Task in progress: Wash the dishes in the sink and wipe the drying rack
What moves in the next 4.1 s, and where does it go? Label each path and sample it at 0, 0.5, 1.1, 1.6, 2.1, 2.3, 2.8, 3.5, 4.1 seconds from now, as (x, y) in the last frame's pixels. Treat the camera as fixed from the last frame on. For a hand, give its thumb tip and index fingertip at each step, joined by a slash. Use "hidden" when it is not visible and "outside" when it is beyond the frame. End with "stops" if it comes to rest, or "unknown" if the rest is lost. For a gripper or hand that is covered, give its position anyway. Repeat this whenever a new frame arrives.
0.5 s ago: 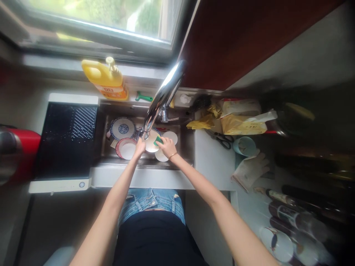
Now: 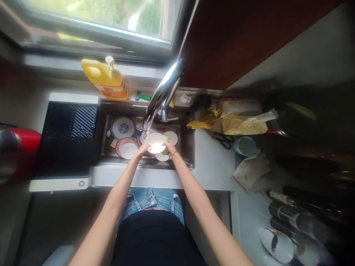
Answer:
yellow and green sponge: (166, 139) (169, 135) (170, 149) (166, 145) (161, 148) (166, 149) (166, 153) stops
small white bowl: (156, 143) (161, 140) (168, 137) (163, 142) (161, 141) (159, 140) (150, 145) (131, 148) (129, 149)
small white bowl: (162, 155) (162, 155) (162, 155) (162, 155) (162, 155) (162, 155) (162, 155) (162, 155) (164, 147)
right hand: (162, 144)/(163, 140) (169, 139)/(168, 134) (173, 148)/(173, 142) (165, 150)/(161, 144) (161, 155)/(156, 149) (165, 155)/(162, 149) (166, 155)/(164, 152) (165, 157)/(162, 159) (162, 157)/(162, 158)

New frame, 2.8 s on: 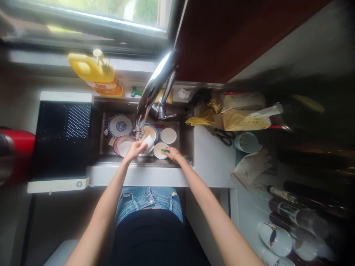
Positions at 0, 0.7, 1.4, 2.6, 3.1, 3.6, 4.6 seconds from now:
yellow and green sponge: (165, 151) (163, 152) (164, 153) (151, 143) (168, 137) (165, 132) (160, 137)
small white bowl: (146, 145) (128, 147) (126, 149) stops
small white bowl: (160, 151) (160, 151) (163, 145) (153, 136) (158, 142) (158, 137) (154, 136)
left hand: (147, 144)/(143, 150) (133, 158)/(131, 160) (161, 146)/(158, 140) (147, 133)/(148, 132) (152, 138)/(150, 135) (163, 143)/(162, 144) (153, 136)/(155, 133)
right hand: (165, 153)/(163, 149) (163, 155)/(161, 156) (160, 155)/(160, 156) (152, 144)/(149, 144) (163, 143)/(164, 137) (162, 136)/(162, 130) (157, 142)/(157, 135)

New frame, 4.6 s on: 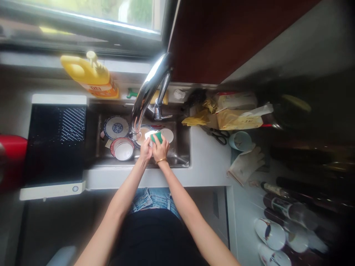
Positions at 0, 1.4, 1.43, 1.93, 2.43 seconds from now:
small white bowl: (151, 137) (149, 145) stops
left hand: (150, 137)/(152, 134) (146, 142)/(147, 141) (147, 142)/(148, 141) (143, 140)/(145, 138) (144, 140)/(145, 139)

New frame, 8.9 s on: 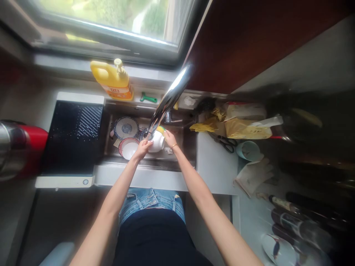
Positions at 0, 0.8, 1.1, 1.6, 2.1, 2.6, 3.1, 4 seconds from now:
yellow and green sponge: (161, 130) (171, 146) (169, 148) (176, 145) (181, 146) (181, 146) hidden hidden
small white bowl: (156, 141) (132, 144) (130, 148) (131, 147) (131, 147) hidden hidden hidden
white bowl of dark sauce: (279, 250) (279, 250) (279, 250) (279, 250) (279, 250) (279, 250) (281, 248) outside
left hand: (154, 141)/(153, 140) (134, 146)/(134, 148) (134, 156)/(136, 158) (142, 152)/(142, 153) (199, 179)/(200, 178) (266, 244)/(258, 232) (286, 258)/(275, 242) outside
right hand: (163, 131)/(160, 131) (168, 149)/(172, 145) (170, 148)/(173, 144) (174, 148)/(174, 147) (203, 189)/(201, 183) outside outside outside

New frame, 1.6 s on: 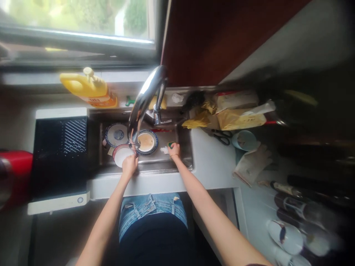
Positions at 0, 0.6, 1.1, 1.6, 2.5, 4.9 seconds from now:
white bowl of dark sauce: (285, 236) (285, 236) (285, 236) (288, 233) outside outside
left hand: (137, 159)/(137, 159) (196, 180)/(198, 178) (273, 233)/(263, 222) (295, 244)/(282, 228) outside/(319, 254) outside
right hand: (170, 148)/(169, 147) (201, 189)/(199, 183) outside outside outside outside

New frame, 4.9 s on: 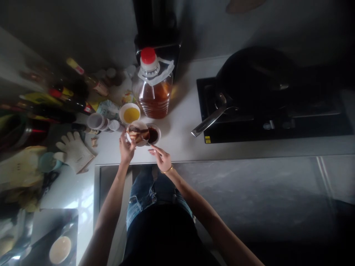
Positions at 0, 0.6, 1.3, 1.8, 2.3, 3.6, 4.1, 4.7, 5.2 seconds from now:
metal spoon: (147, 143) (152, 133) (153, 134) (157, 136) (160, 135) (152, 135) (154, 133) (142, 138) (149, 141)
left hand: (134, 139)/(125, 129) (135, 137)/(128, 125) (138, 141)/(130, 126) (141, 142)/(134, 129) (139, 142)/(131, 131) (138, 140)/(130, 132) (123, 138)/(118, 130) (128, 143)/(123, 134) (133, 141)/(125, 132)
right hand: (155, 151)/(148, 146) (163, 130)/(160, 133) (162, 130)/(161, 133) (168, 134)/(165, 135) (170, 132)/(169, 132) (161, 131)/(161, 134) (166, 128)/(164, 131) (153, 139)/(148, 139) (156, 146)/(153, 145)

